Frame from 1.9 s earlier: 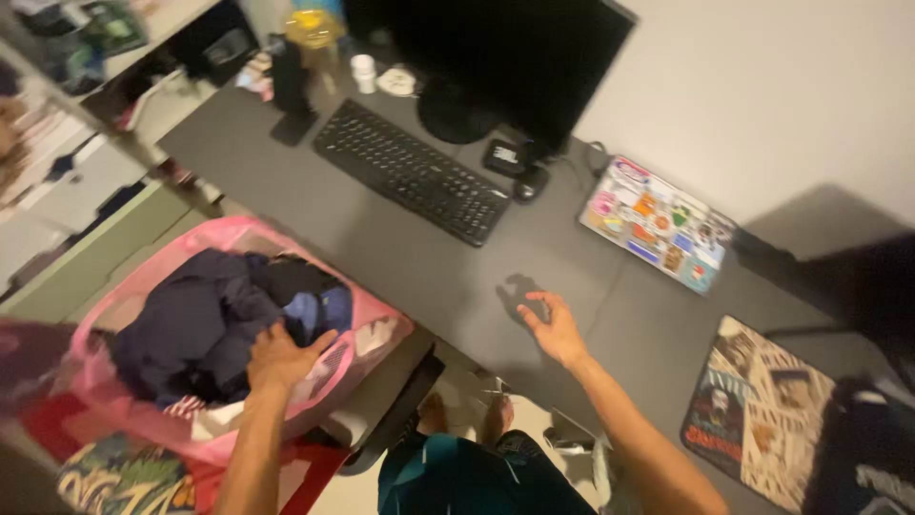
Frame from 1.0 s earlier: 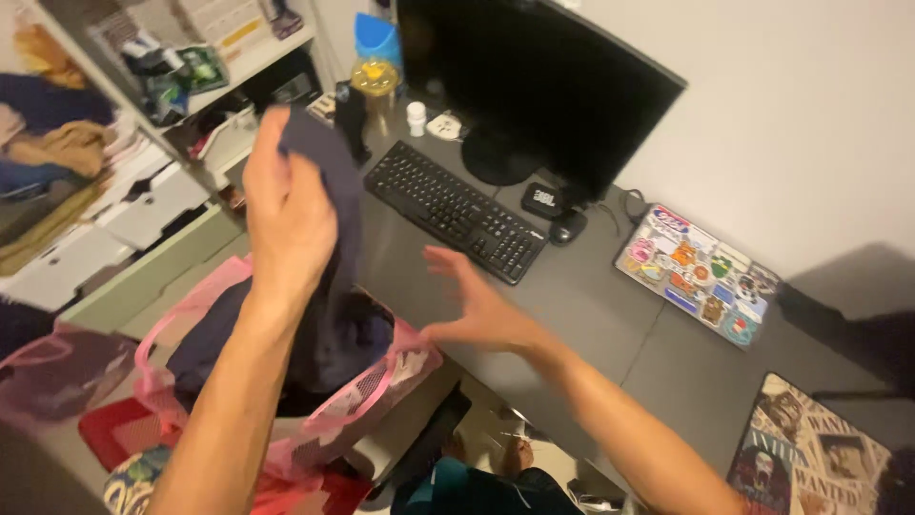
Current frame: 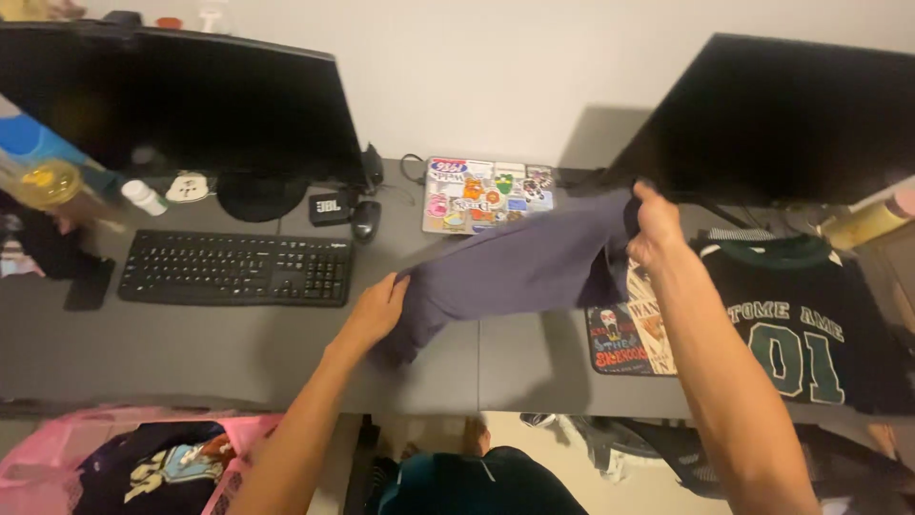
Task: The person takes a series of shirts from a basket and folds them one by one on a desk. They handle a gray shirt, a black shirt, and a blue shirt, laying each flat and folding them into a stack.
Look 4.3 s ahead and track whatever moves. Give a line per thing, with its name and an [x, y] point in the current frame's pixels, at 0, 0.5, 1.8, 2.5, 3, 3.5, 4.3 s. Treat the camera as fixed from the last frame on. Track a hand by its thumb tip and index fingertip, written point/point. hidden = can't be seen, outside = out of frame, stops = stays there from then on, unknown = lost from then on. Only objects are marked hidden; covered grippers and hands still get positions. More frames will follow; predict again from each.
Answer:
purple-gray T-shirt: [508, 272] [509, 302] [530, 225] [548, 185] [553, 104] [514, 264] [513, 316]
left hand: [404, 280]/[399, 279] [434, 338]/[399, 307] [332, 167]/[313, 176] [322, 77]/[320, 69] [249, 49]/[245, 53] [373, 384]/[379, 356] [369, 424]/[364, 398]
right hand: [639, 176]/[616, 182] [569, 319]/[592, 315] [836, 170]/[843, 164] [856, 139]/[863, 133] [894, 133]/[892, 132] [673, 378]/[681, 371] [699, 420]/[694, 424]

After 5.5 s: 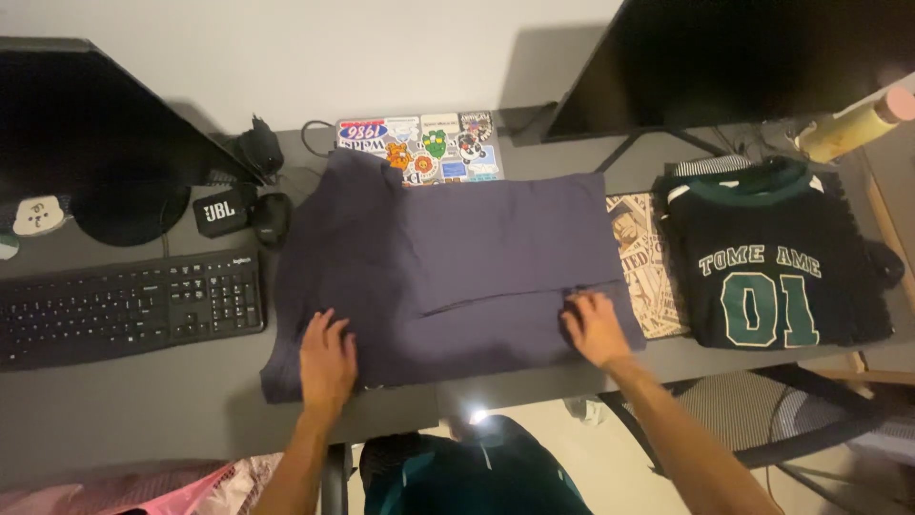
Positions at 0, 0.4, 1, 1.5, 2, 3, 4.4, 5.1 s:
purple-gray T-shirt: [450, 279] [443, 276] [475, 284] [456, 278] [460, 309] [453, 315] [463, 317] [464, 315]
left hand: [352, 336]/[341, 320] [353, 322]/[302, 314] [356, 177]/[311, 163] [333, 216]/[316, 216] [368, 365]/[347, 360] [370, 392]/[360, 372] [305, 275]/[297, 284] [316, 282]/[281, 284]
right hand: [566, 317]/[571, 299] [568, 302]/[581, 284] [578, 204]/[568, 172] [596, 223]/[601, 208] [614, 303]/[611, 287] [388, 342]/[396, 300] [485, 271]/[493, 257] [526, 240]/[544, 230]

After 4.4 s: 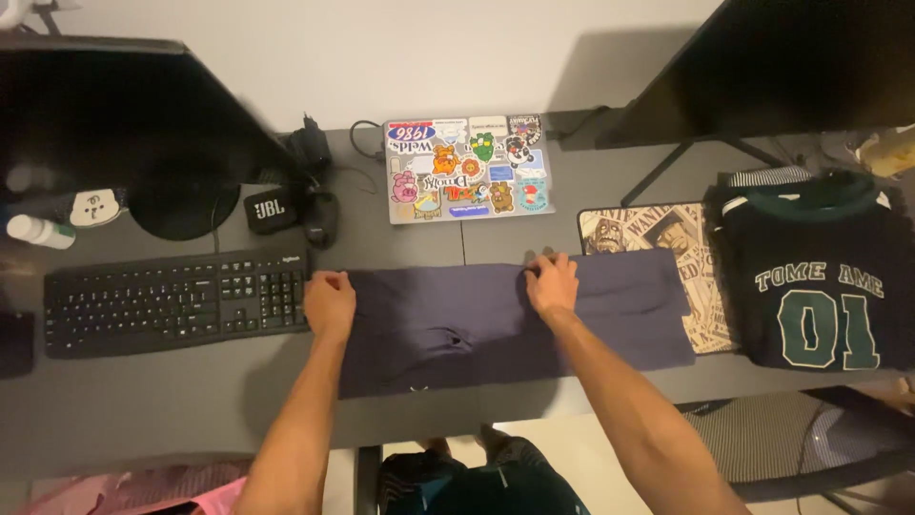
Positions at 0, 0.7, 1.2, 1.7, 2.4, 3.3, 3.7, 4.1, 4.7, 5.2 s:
purple-gray T-shirt: [500, 322] [505, 316] [505, 311] [502, 306] [508, 314] [403, 310] [384, 310] [500, 409] outside [856, 288]
left hand: [344, 272]/[335, 279] [354, 278]/[319, 279] [333, 261]/[323, 271] [433, 339]/[412, 320] [445, 342]/[411, 292] [339, 304]/[317, 298] [361, 317]/[379, 324] [464, 322]/[488, 317] [792, 248]/[824, 268] [772, 270]/[717, 262]
right hand: [526, 276]/[533, 262] [568, 246]/[587, 237] [665, 249]/[668, 256] [637, 278]/[669, 282] [672, 281]/[669, 269] [485, 301]/[500, 300] [426, 332]/[436, 305] outside/[547, 503] outside [876, 307]/[911, 290]

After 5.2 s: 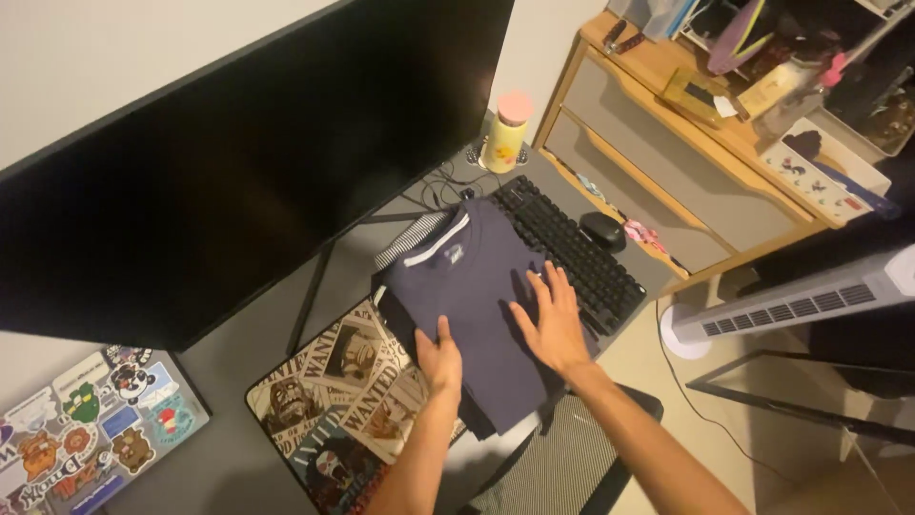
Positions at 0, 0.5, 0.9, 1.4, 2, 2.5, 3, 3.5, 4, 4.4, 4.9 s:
purple-gray T-shirt: [479, 315] [485, 320] [442, 357] stops
black Gasoline graphic T-shirt: outside outside outside outside outside outside outside [19, 496] [175, 391] [187, 394] [167, 450]
left hand: [446, 317]/[421, 327] [438, 318]/[417, 328] [330, 392]/[344, 377] outside outside unknown
right hand: [513, 312]/[527, 279] [507, 311]/[528, 279] [467, 378]/[474, 339] outside outside outside unknown

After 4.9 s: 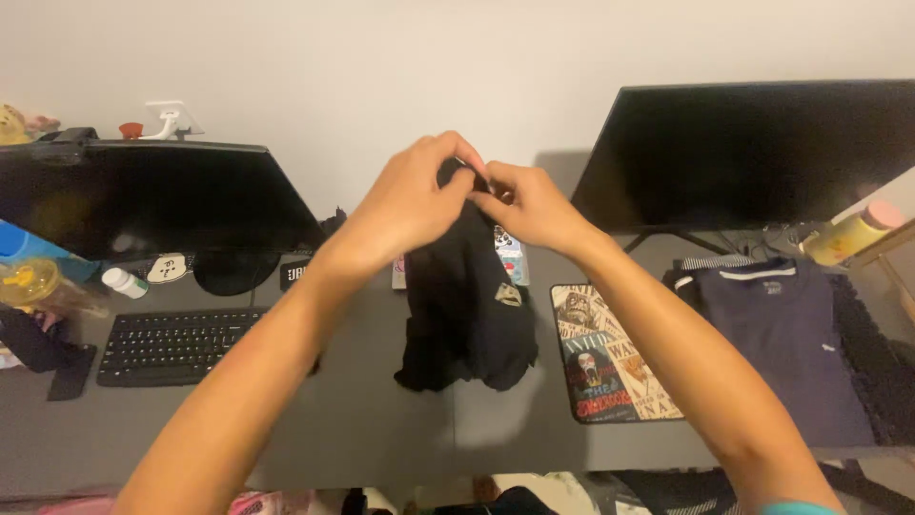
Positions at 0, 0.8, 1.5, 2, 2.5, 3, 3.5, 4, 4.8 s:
black Gasoline graphic T-shirt: [465, 293] [376, 207] [434, 271] [569, 198] [634, 256] [497, 328] [495, 326] [473, 331] [490, 335]
left hand: [466, 176]/[475, 168] outside/[233, 49] [261, 137]/[287, 115] unknown
right hand: [473, 202]/[472, 181] [659, 90]/[601, 69] [628, 192]/[646, 183] [893, 139]/[878, 122] [887, 498]/[888, 437] [377, 461]/[380, 441] [676, 379]/[702, 399] [650, 393]/[660, 397] [693, 430]/[693, 425]

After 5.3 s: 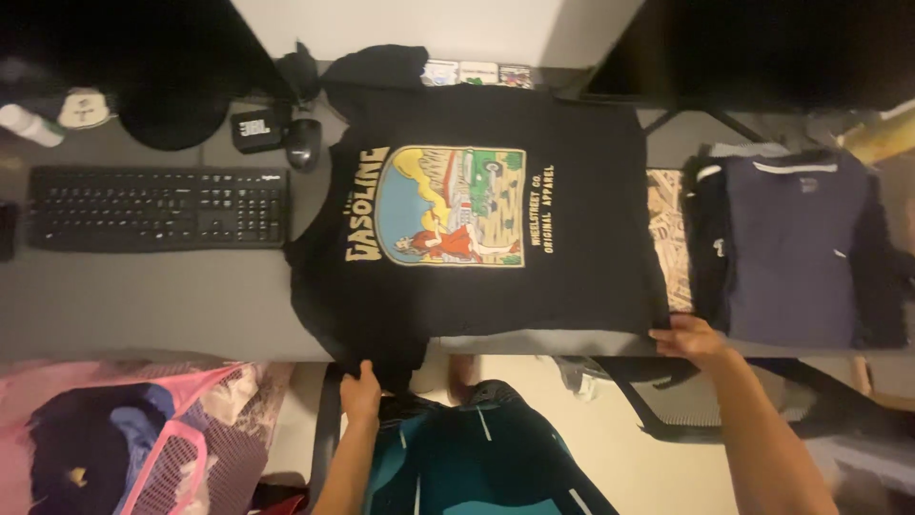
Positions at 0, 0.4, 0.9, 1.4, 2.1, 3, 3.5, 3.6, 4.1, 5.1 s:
black Gasoline graphic T-shirt: [472, 212] [478, 219] [495, 246] [494, 250] [493, 229] [491, 240] [492, 225] [493, 225] [493, 226] [476, 228]
left hand: [368, 358]/[366, 368] [333, 402]/[324, 393] [304, 458]/[321, 427] [317, 348]/[328, 327] [345, 271]/[324, 272] [384, 299]/[375, 288] [357, 215]/[335, 188] [361, 211]/[347, 193] [349, 199]/[350, 196] [372, 311]/[356, 264]
right hand: [670, 323]/[668, 320] [689, 324]/[691, 309] [722, 364]/[716, 350] [722, 321]/[709, 315] [690, 266]/[692, 271] [630, 275]/[640, 285] [366, 271]/[388, 241] [389, 248]/[395, 238] [437, 193]/[444, 192] [464, 277]/[473, 249]

